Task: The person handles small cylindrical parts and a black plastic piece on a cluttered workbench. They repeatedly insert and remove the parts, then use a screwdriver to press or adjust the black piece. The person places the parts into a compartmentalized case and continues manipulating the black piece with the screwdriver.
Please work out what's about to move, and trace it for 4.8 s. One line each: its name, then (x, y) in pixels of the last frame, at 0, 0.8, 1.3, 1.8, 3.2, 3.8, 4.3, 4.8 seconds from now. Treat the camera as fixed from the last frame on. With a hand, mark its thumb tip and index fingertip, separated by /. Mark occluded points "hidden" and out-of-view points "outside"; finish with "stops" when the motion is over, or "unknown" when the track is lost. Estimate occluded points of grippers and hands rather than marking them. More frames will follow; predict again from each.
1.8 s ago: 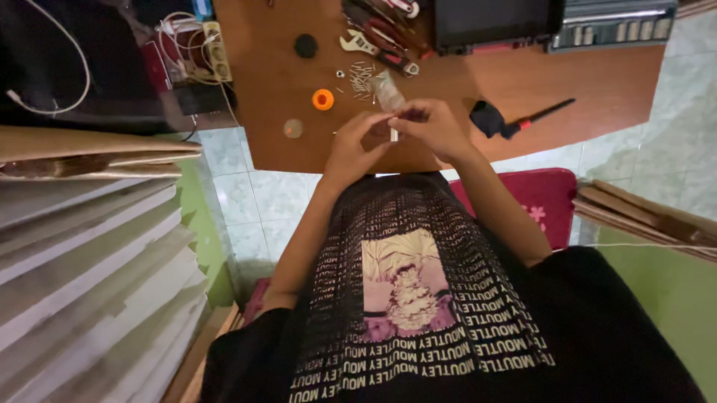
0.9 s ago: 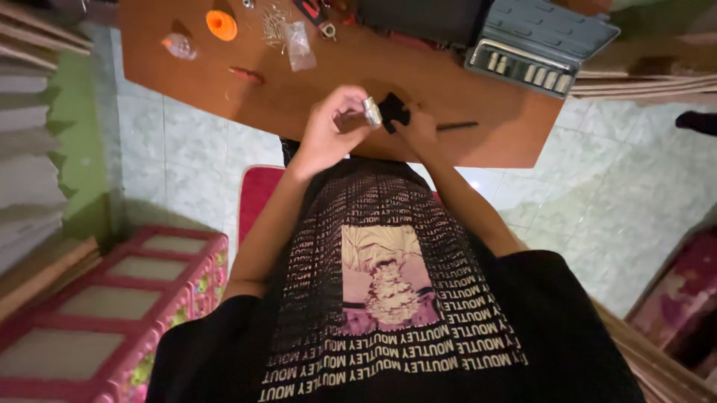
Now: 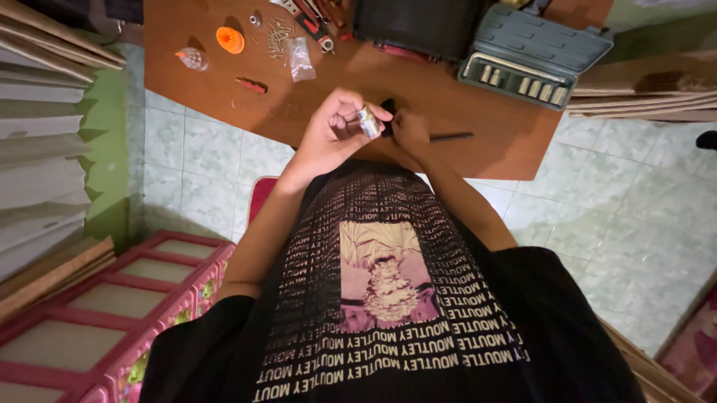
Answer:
left hand: (371, 133)/(361, 111) (376, 133)/(369, 112) (374, 133)/(371, 110) (372, 133)/(369, 110) (371, 125)/(369, 119) (369, 121)/(365, 116) (375, 123)/(372, 117) (371, 117)/(370, 114)
right hand: (390, 118)/(394, 116) (382, 135)/(389, 129) (380, 124)/(379, 108) (376, 128)/(378, 110) (382, 135)/(385, 114) (385, 126)/(384, 111) (384, 123)/(379, 109) (377, 133)/(382, 107)

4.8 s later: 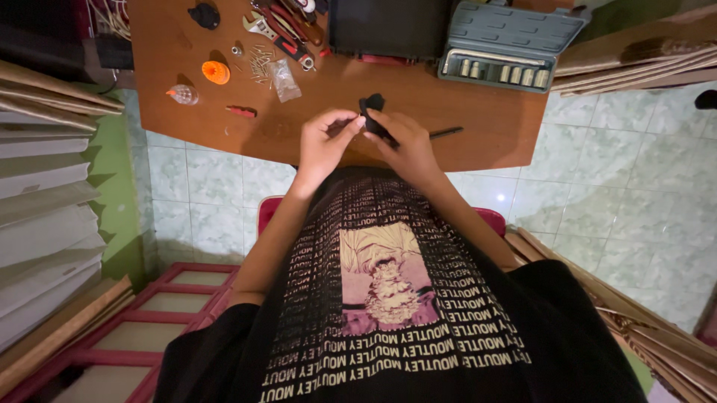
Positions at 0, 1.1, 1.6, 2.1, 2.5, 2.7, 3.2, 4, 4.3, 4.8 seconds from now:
small chrome socket: hidden hidden (368, 119) hidden hidden hidden hidden (342, 109) (346, 116) (348, 122)
left hand: (360, 121)/(359, 119) (358, 117)/(357, 113) (361, 127)/(360, 115) (357, 117)/(356, 115) (356, 119)/(357, 115) (357, 120)/(355, 113) (358, 119)/(356, 112) (332, 115)/(329, 109) (336, 121)/(334, 116) (339, 123)/(335, 119)
right hand: (368, 136)/(370, 110) (367, 123)/(367, 104) (382, 109)/(371, 115) (366, 129)/(368, 105) (374, 126)/(371, 109) (372, 125)/(372, 105) (375, 121)/(370, 107) (376, 118)/(375, 106) (372, 120)/(370, 105) (369, 127)/(371, 108)

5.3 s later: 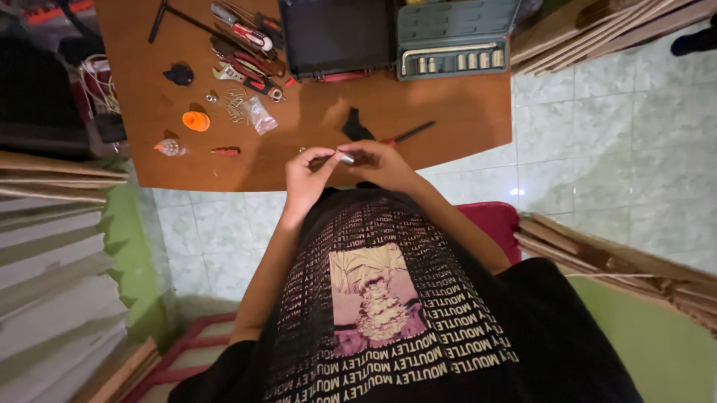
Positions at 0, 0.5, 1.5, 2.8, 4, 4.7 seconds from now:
small chrome socket: (345, 158) (358, 187) (419, 148) (424, 35) (405, 35) (404, 37)
left hand: (337, 157)/(333, 154) (346, 183)/(339, 160) (398, 165)/(396, 155) (422, 99)/(406, 66) (415, 89)/(395, 63) (419, 85)/(397, 54)
right hand: (350, 171)/(340, 148) (359, 200)/(348, 178) (403, 164)/(406, 147) (417, 64)/(414, 47) (405, 66)/(400, 46) (404, 67)/(396, 47)

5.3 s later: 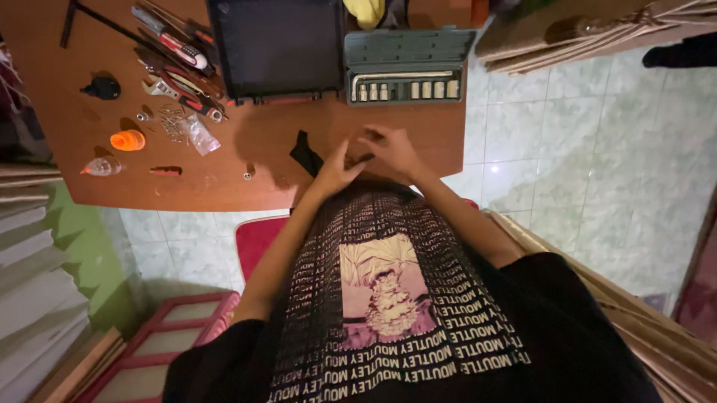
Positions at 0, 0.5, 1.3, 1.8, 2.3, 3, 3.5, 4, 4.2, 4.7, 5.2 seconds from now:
black cloth-like piece: (305, 154) (305, 154) (327, 152) (312, 173) (267, 233) (273, 224) (283, 220) (253, 207) (209, 214) (131, 192) (107, 185)
small chrome socket: (141, 115) (141, 115) (141, 115) (141, 115) (141, 115) (141, 115) (141, 115) (141, 115) (141, 115) (141, 115) (151, 91)
left hand: (365, 165)/(350, 131) (356, 190)/(349, 174) (311, 223)/(304, 207) (281, 242)/(273, 230) (248, 244)/(257, 234) (259, 229)/(262, 222) (272, 222)/(278, 217) (248, 211)/(247, 207) (214, 212)/(208, 211) (148, 202)/(142, 200) (121, 194)/(122, 196)
right hand: (362, 142)/(366, 126) (351, 168)/(350, 156) (328, 186)/(328, 163) (315, 179)/(312, 163) (276, 229)/(275, 210) (276, 214)/(272, 210) (281, 206)/(280, 208) (265, 176)/(264, 178) (239, 159)/(242, 154) (187, 114)/(189, 103) (190, 96)/(188, 84)

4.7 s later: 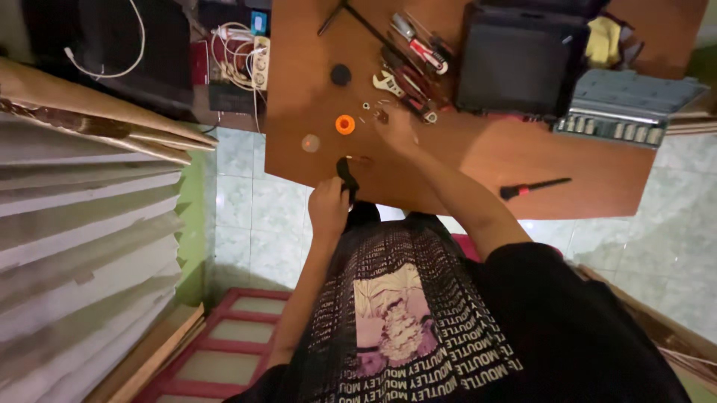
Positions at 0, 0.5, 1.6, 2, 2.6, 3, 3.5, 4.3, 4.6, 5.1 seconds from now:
black cloth-like piece: (346, 178) (335, 170) (378, 160) (428, 180) (483, 190) (528, 216) (567, 230) (599, 222) (603, 220) (582, 213)
small chrome socket: (365, 105) (376, 100) (410, 151) (453, 173) (519, 197) (557, 217) (598, 229) (616, 219) (615, 215) (604, 219)
left hand: (346, 189)/(342, 186) (331, 178)/(329, 180) (363, 154)/(372, 163) (411, 166)/(420, 176) (483, 202)/(483, 213) (546, 229)/(548, 222) (579, 239)/(578, 232) (601, 253)/(594, 254) (606, 247)/(590, 254) (586, 232)/(564, 242)
right hand: (374, 120)/(376, 111) (372, 105)/(375, 94) (419, 151)/(410, 143) (462, 178)/(455, 164) (527, 200)/(520, 185) (563, 218)/(557, 204) (605, 231)/(601, 216) (613, 219)/(616, 212) (612, 218)/(615, 210) (605, 223)/(608, 213)

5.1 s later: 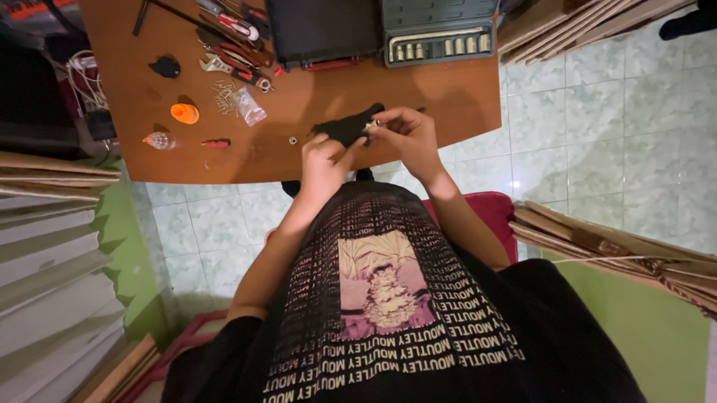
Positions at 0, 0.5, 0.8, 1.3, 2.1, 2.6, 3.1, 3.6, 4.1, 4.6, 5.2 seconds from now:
black cloth-like piece: (347, 125) (356, 120) (349, 130) (352, 127) (354, 113) (356, 117) (358, 138) (360, 138) (357, 137) (361, 144) (367, 135)
small chrome socket: (371, 127) (381, 124) (370, 134) (375, 124) (378, 122) (378, 123) (367, 137) stops
left hand: (359, 143)/(341, 160) (346, 156)/(349, 156) (359, 147)/(336, 160) (357, 146)/(354, 146) (359, 143)/(361, 137) (360, 146)/(359, 149) (353, 138)/(358, 137) (346, 147)/(349, 144) (353, 156)/(352, 144) (360, 154)/(363, 142) (355, 156)/(360, 139)
right hand: (375, 130)/(375, 120) (381, 129)/(385, 123) (377, 135)/(378, 127) (377, 126)/(379, 124) (378, 133)/(382, 120) (378, 131)/(378, 117) (374, 145)/(372, 132) (382, 138)/(379, 130) (382, 136)/(379, 135) (382, 151)/(378, 139) (379, 145)/(376, 135)

